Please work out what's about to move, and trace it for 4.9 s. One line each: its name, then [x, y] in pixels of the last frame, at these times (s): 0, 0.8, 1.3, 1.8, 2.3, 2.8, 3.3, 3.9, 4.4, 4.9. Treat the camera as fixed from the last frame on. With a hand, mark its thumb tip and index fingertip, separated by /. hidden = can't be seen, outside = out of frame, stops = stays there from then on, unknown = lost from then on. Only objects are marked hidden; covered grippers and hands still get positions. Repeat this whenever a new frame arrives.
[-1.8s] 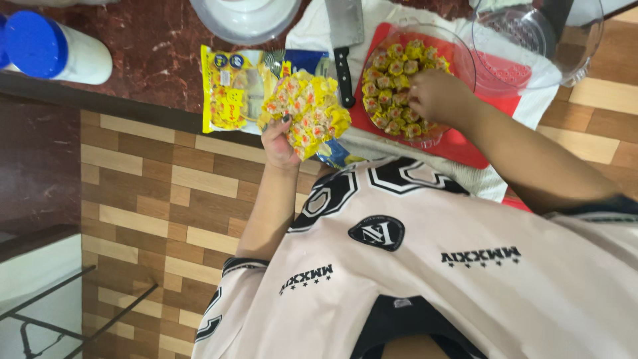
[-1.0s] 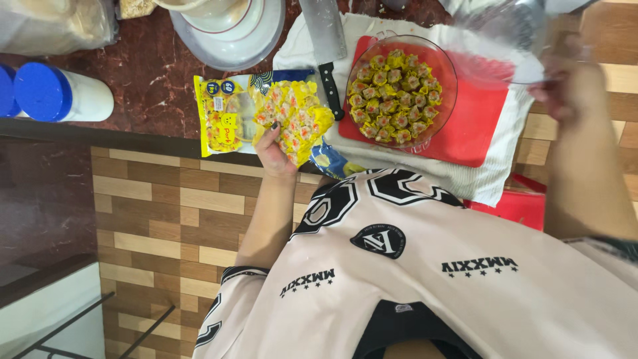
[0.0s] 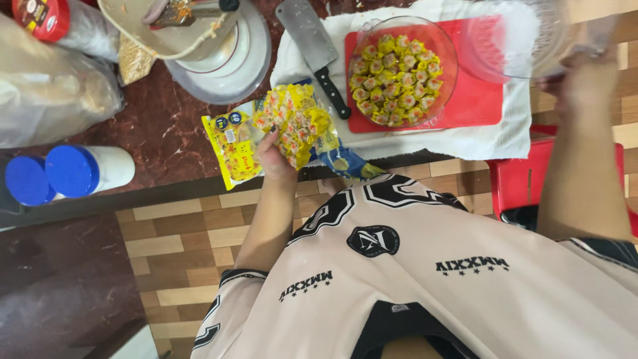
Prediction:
clear bowl full of siomai: [402, 74] [413, 97] [303, 113] [167, 117] [145, 148] stops
clear glass bowl: [518, 35] [503, 60] [503, 60] [503, 60] [503, 60] [442, 52] [397, 84] [402, 96] stops
large clump of frozen yellow siomai: [293, 121] [254, 145] [200, 215] [175, 241] [174, 215] [266, 117] [343, 101] [357, 109] [328, 124] [332, 128]
left hand: [275, 133]/[280, 103] [240, 162]/[233, 131] [188, 233]/[184, 207] [165, 257]/[160, 236] [162, 233]/[156, 205] [248, 135]/[247, 104] [332, 114]/[323, 83] [344, 118]/[343, 84] [313, 134]/[317, 108] [321, 140]/[318, 115]
right hand: [572, 64]/[593, 32] [444, 137]/[441, 116] [392, 119]/[376, 88] [230, 112]/[225, 97] [276, 117]/[259, 87] [425, 114]/[429, 109] [382, 82]/[376, 65] [378, 73]/[366, 67] [385, 99]/[378, 87] [381, 89]/[382, 82]

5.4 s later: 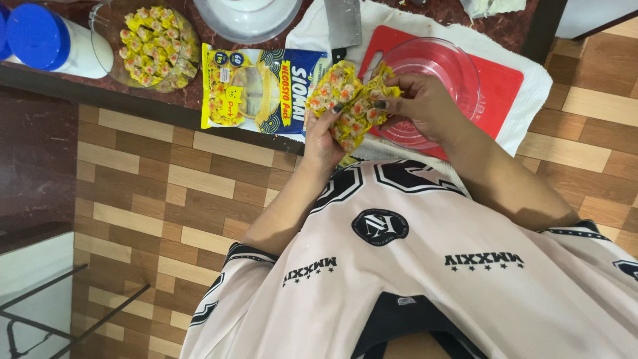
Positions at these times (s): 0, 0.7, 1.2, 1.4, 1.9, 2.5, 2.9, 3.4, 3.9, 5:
large clump of frozen yellow siomai: [349, 102] [330, 105] [334, 107] [334, 108] [338, 104] [346, 101] [345, 99] [344, 96] [345, 100] [347, 102]
yellow siomai dumpling: hidden [402, 76] [394, 73] [393, 71] [379, 71] stops
left hand: [339, 109]/[341, 83] [318, 113]/[329, 90] [322, 113]/[330, 88] [323, 113]/[332, 89] [329, 112]/[330, 84] [343, 108]/[340, 78] [345, 104]/[332, 69] [342, 98]/[328, 68] [342, 99]/[328, 72] [328, 96]/[332, 73]
right hand: [387, 98]/[382, 84] [406, 89]/[410, 69] [405, 87]/[410, 65] [405, 83]/[411, 66] [413, 58]/[415, 62] [378, 87]/[371, 83] [382, 87]/[376, 73] [356, 111]/[355, 89] [369, 101]/[360, 86] [375, 107]/[360, 84]

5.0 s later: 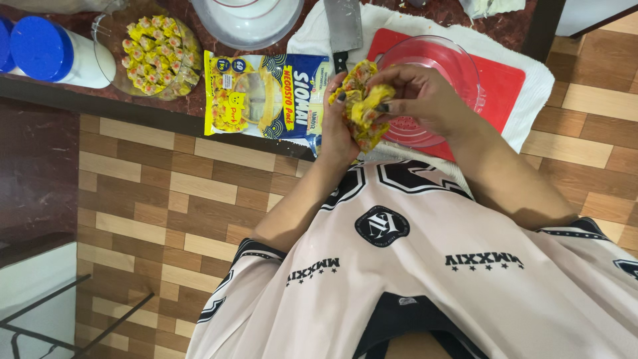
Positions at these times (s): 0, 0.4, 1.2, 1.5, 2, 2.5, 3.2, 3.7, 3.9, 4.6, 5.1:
yellow siomai dumpling: hidden [429, 74] [431, 78] [419, 66] [413, 58] stops
yellow siomai dumpling: [377, 98] [404, 82] [418, 117] [418, 117] [418, 117] [418, 117] [417, 115] [424, 64] [428, 54] stops
yellow siomai dumpling: hidden hidden hidden hidden hidden hidden hidden hidden hidden [366, 93] [427, 77]
left hand: [340, 96]/[344, 73] [338, 97]/[339, 76] [324, 96]/[331, 76] [325, 96]/[329, 75] [325, 95]/[332, 75] [327, 94]/[333, 74] [329, 93]/[337, 76] [331, 95]/[341, 77] [333, 95]/[341, 78] [336, 92]/[353, 79] [334, 93]/[351, 79]
right hand: [390, 108]/[374, 84] [422, 93]/[416, 72] [425, 91]/[428, 78] [425, 74]/[425, 51] [418, 74]/[416, 62] [411, 95]/[396, 78] [422, 127]/[414, 108] [423, 79]/[428, 57] [424, 94]/[429, 80] [371, 107]/[365, 84] [426, 89]/[428, 70]

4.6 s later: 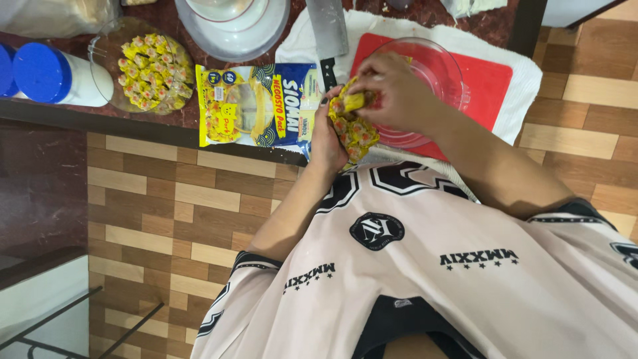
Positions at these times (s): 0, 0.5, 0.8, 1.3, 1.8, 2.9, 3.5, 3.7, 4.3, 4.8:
large clump of frozen yellow siomai: [352, 122] [351, 117] [353, 119] [353, 117] [360, 117] [368, 125] [375, 120] [376, 116] [362, 116] [371, 104]
yellow siomai dumpling: [354, 101] [415, 82] [418, 67] [422, 55] hidden hidden hidden hidden [419, 57] [419, 57]
small clump of yellow siomai: hidden hidden hidden hidden hidden [429, 83] [433, 100] [434, 105] [436, 116] [441, 93]
left hand: [327, 101]/[343, 88] [324, 102]/[340, 87] [326, 105]/[343, 89] [327, 104]/[342, 90] [350, 106]/[350, 86] [357, 91]/[377, 85] [353, 83]/[369, 74] [350, 90]/[371, 81] [340, 91]/[358, 77] [354, 96]/[357, 73]
right hand: [361, 114]/[353, 93] [415, 93]/[416, 74] [423, 77]/[416, 65] [429, 80]/[423, 73] [372, 99]/[365, 86] [420, 54]/[406, 63] [431, 82]/[432, 74] [428, 88]/[427, 86] [420, 109]/[417, 90] [442, 74]/[428, 69]

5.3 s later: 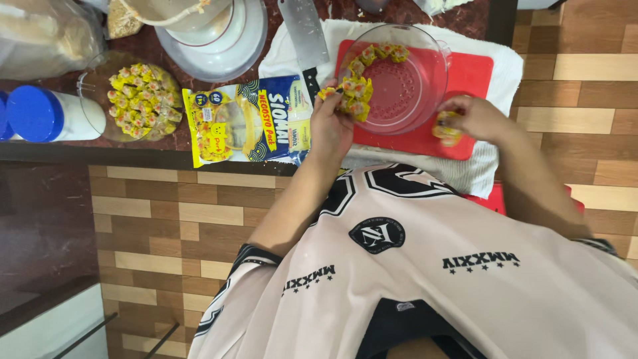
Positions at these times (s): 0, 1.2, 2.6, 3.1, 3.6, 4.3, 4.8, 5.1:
large clump of frozen yellow siomai: [350, 96] [336, 87] [340, 87] [325, 85] [325, 85] [325, 89] [330, 92] [331, 93]
small clump of yellow siomai: [448, 128] [415, 134] stops
yellow siomai dumpling: hidden [402, 64] [384, 79] [369, 111] [365, 110] [355, 121] [362, 122] [355, 124]
left hand: [338, 95]/[333, 81] [321, 79]/[334, 77] [349, 94]/[338, 70] [336, 88]/[326, 68] [338, 90]/[330, 71] [340, 97]/[327, 80] [343, 101]/[331, 82] [343, 102]/[330, 82]
right hand: [452, 121]/[446, 112] [411, 53]/[404, 44] [387, 73]/[381, 68] [375, 118]/[373, 102] [375, 114]/[370, 105] [367, 124]/[365, 116] [372, 131]/[365, 116] [366, 131]/[365, 119]

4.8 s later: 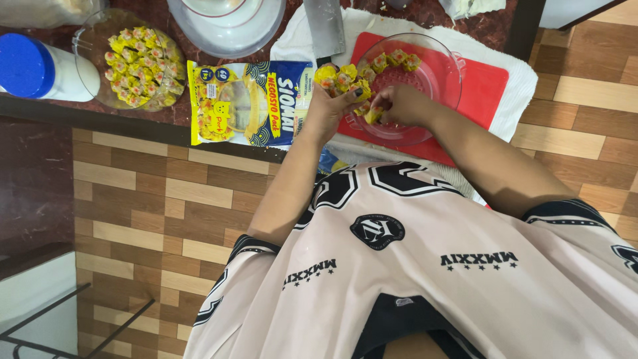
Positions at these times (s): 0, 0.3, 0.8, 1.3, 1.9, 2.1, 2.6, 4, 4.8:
yellow siomai dumpling: hidden hidden hidden [393, 110] [371, 124] [369, 124] [383, 123] stops
yellow siomai dumpling: hidden hidden hidden hidden hidden hidden hidden [412, 67] [398, 69]
left hand: [356, 92]/[345, 71] [356, 93]/[344, 71] [361, 92]/[346, 69] [344, 77]/[341, 71] [345, 80]/[342, 73] [344, 83]/[342, 73] [354, 87]/[356, 76] [372, 122]/[374, 111] [396, 64]/[400, 66]
right hand: [382, 125]/[375, 110] [376, 125]/[376, 112] [379, 97]/[373, 73] [392, 121]/[387, 108] [380, 131]/[385, 121] [380, 132]/[380, 122] [371, 96]/[364, 73] [437, 60]/[431, 45] [440, 67]/[430, 51]

